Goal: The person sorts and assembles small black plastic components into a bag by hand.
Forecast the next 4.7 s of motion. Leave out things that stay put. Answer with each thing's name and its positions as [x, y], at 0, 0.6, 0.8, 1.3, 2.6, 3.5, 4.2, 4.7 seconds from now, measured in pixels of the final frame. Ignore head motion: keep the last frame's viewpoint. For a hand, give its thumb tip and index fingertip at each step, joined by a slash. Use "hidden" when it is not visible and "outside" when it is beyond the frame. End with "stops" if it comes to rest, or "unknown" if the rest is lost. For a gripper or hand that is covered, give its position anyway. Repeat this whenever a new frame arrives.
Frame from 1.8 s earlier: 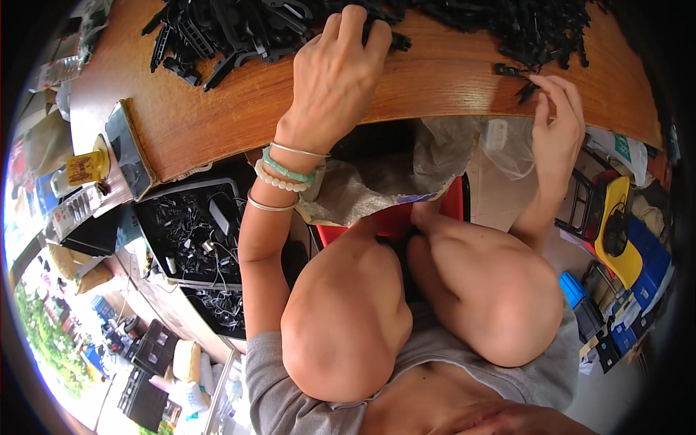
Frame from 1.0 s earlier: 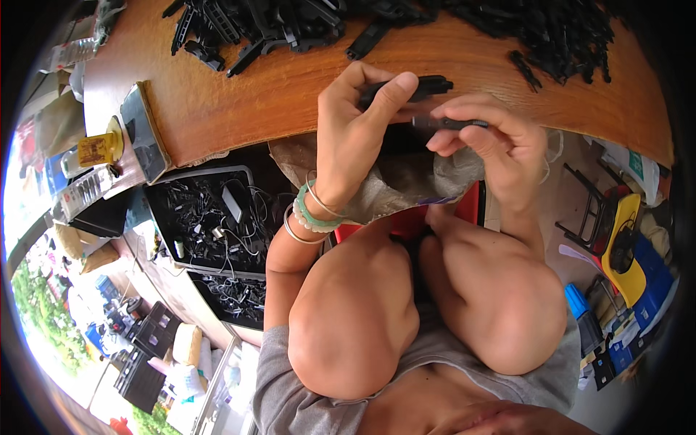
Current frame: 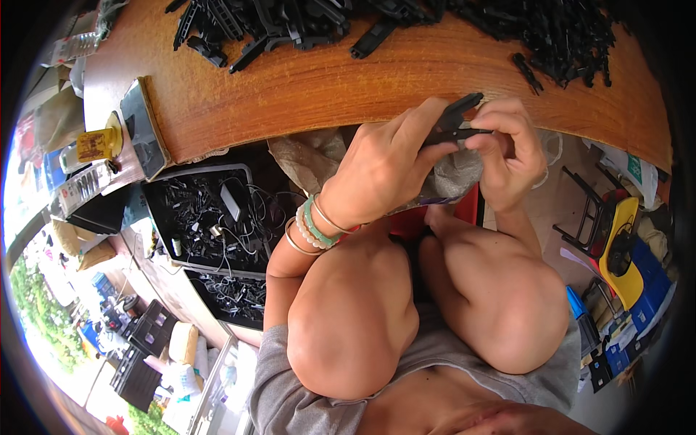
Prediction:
small black plastic lever: [463, 134] [476, 131] [477, 130] hidden hidden hidden hidden hidden
black plastic housing: [373, 37] [373, 37] [373, 37] [367, 51] [452, 127] hidden hidden hidden
small black plastic lever: [527, 72] [527, 72] [527, 72] [495, 74] [479, 132] hidden hidden hidden
black plastic housing: hidden hidden hidden hidden hidden hidden [376, 17] [441, 97]
small black plastic lever: hidden hidden hidden hidden hidden [452, 37] [485, 74] [457, 113]
left hand: [445, 148]/[442, 103] [442, 148]/[450, 110] [440, 145]/[447, 109] [382, 59]/[365, 49] [441, 145]/[451, 108] [402, 9]/[392, 0] [367, 25]/[381, 8] [445, 129]/[447, 73]
right hand: [456, 135]/[471, 121] [462, 132]/[472, 109] [462, 133]/[467, 109] [501, 76]/[508, 69] [447, 136]/[468, 101] [469, 44]/[463, 28] [489, 83]/[488, 62] [461, 116]/[463, 99]

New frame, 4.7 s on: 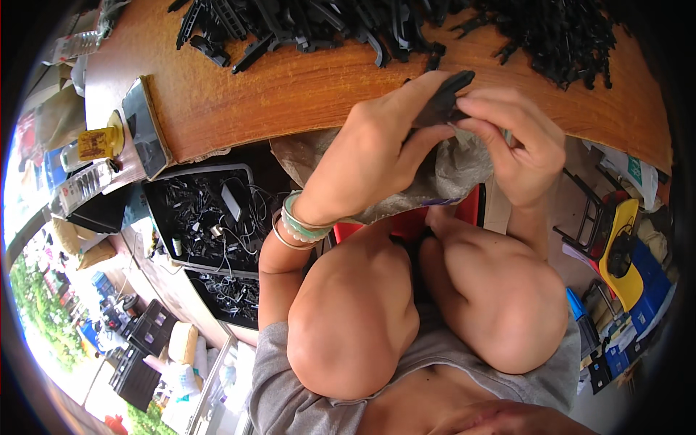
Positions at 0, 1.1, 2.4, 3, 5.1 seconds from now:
black plastic housing: hidden hidden [429, 107] [435, 132] hidden
small black plastic lever: [401, 101] [401, 101] [441, 126] [459, 140] hidden
small black plastic lever: [433, 59] [433, 59] [433, 59] [433, 59] [464, 121]
left hand: [447, 131]/[449, 75] [368, 55]/[366, 45] [426, 130]/[414, 88] [429, 151]/[436, 109] [437, 130]/[437, 90]
right hand: [463, 117]/[465, 101] [418, 143]/[408, 118] [451, 131]/[450, 121] [446, 143]/[444, 105] [459, 122]/[469, 98]

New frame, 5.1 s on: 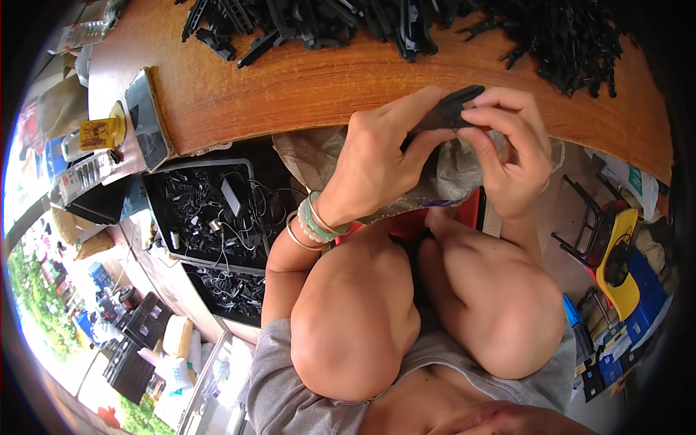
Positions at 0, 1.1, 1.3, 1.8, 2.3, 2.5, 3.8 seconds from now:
black plastic housing: [448, 110] [444, 124] hidden hidden hidden hidden hidden
black plastic housing: hidden hidden hidden [397, 32] [413, 45] [409, 41] [455, 109]
small black plastic lever: hidden hidden hidden [455, 58] [485, 87] [478, 84] [481, 118]
black plastic housing: hidden hidden hidden hidden [436, 44] [431, 51] [400, 54]
left hand: [440, 132]/[442, 92] [444, 142]/[449, 115] [413, 88]/[411, 72] [401, 57]/[406, 39] [416, 72]/[421, 44] [416, 70]/[417, 48] [460, 134]/[452, 90]
right hand: [463, 125]/[474, 101] [460, 135]/[463, 109] [445, 142]/[441, 117] [479, 60]/[474, 46] [480, 89]/[482, 75] [473, 93]/[475, 81] [476, 122]/[482, 106]

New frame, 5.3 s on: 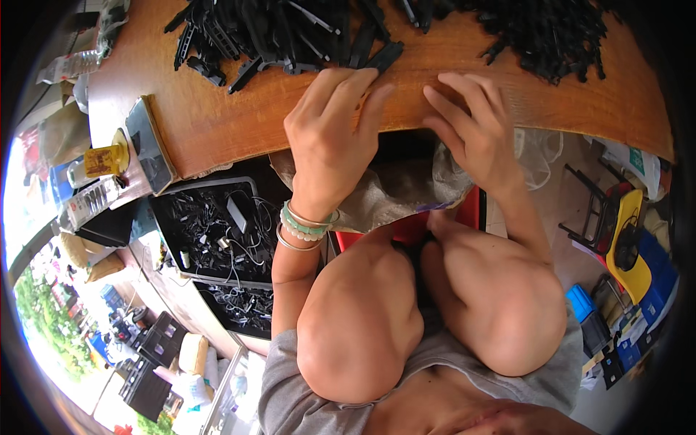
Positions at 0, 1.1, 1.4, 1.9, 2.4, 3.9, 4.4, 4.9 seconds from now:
white tissue packet: hidden [525, 145] [525, 145] [525, 145] [525, 145] [479, 155] [484, 162] [639, 165]
clear plastic bag: [538, 158] [538, 158] [538, 158] [534, 146] [508, 141] [500, 158] [498, 164] [522, 162]
left hand: [386, 91]/[375, 78] [374, 69]/[377, 60] [377, 66]/[377, 56] [369, 80]/[368, 66] [380, 115]/[395, 102] [484, 158]/[472, 159] [490, 168]/[471, 153] [492, 176]/[483, 163]
right hand: [434, 117]/[436, 92] [568, 171]/[570, 172] [578, 166]/[575, 168] [558, 164]/[554, 167] [521, 184]/[522, 181] [485, 161]/[483, 151] [487, 169]/[486, 163] [623, 185]/[634, 181]

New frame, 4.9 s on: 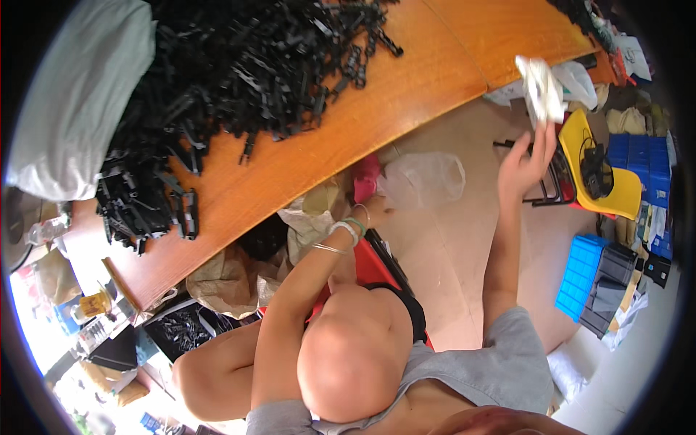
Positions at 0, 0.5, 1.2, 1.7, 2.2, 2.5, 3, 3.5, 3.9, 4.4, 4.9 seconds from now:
black plastic housing: hidden hidden hidden [174, 76] [176, 188] [209, 226] [229, 230] [233, 244] [235, 245] hidden hidden
small black plastic lever: hidden hidden hidden [295, 19] [208, 142] [220, 246] [238, 235] [246, 243] [245, 236] hidden hidden
white tissue packet: [541, 91] outside stops
clear plastic bag: [422, 179] [393, 205] stops
pile of small black plastic levers: [294, 71] [321, 34] [286, 76] [243, 126] stops
left hand: [396, 211]/[387, 202] [341, 229]/[343, 207] [322, 179]/[320, 148] [195, 96]/[195, 77] [186, 192]/[185, 180] [197, 223]/[212, 209] [235, 246]/[233, 217] [245, 255]/[227, 230] [245, 255]/[230, 232] [211, 221]/[196, 215] [202, 217]/[193, 217]
right hand: [521, 133]/[531, 117] outside [316, 13]/outside [284, 21]/[275, 13] [218, 140]/[206, 133] [233, 240]/[217, 235] [243, 232]/[231, 223] [241, 261]/[232, 215] [243, 244]/[235, 223] [255, 229]/[248, 219] [277, 164]/[271, 158]

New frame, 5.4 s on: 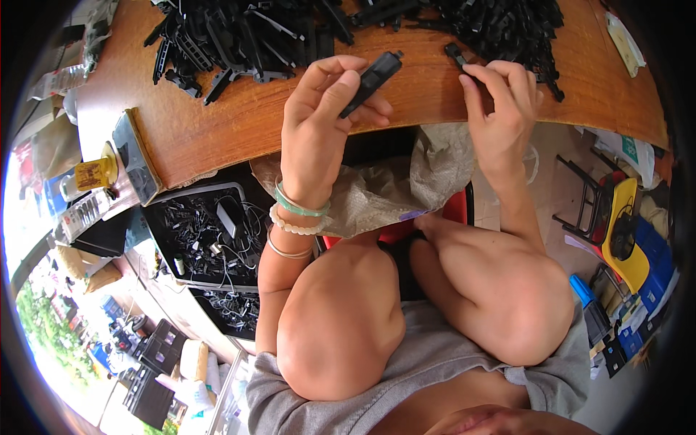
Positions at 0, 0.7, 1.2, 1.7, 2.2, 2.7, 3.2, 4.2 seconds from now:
black plastic housing: [370, 84] [413, 100] [423, 111] [436, 130] hidden hidden hidden hidden
small black plastic lever: [460, 59] [437, 114] [444, 122] [461, 131] hidden hidden hidden hidden
black plastic housing: hidden hidden hidden hidden hidden hidden [388, 73] [405, 108]
small black plastic lever: hidden hidden hidden hidden hidden [414, 34] [455, 57] [431, 118]
left hand: [345, 73]/[363, 64] [409, 115]/[414, 96] [425, 137]/[421, 103] [427, 152]/[422, 114] [408, 122]/[401, 87] [386, 37]/[385, 29] [369, 64]/[373, 56] [410, 136]/[397, 94]
right hand: [460, 79]/[469, 64] [444, 117]/[438, 106] [449, 122]/[450, 107] [436, 141]/[447, 105] [425, 133]/[420, 106] [435, 41]/[427, 25] [460, 61]/[457, 17] [430, 121]/[432, 94]

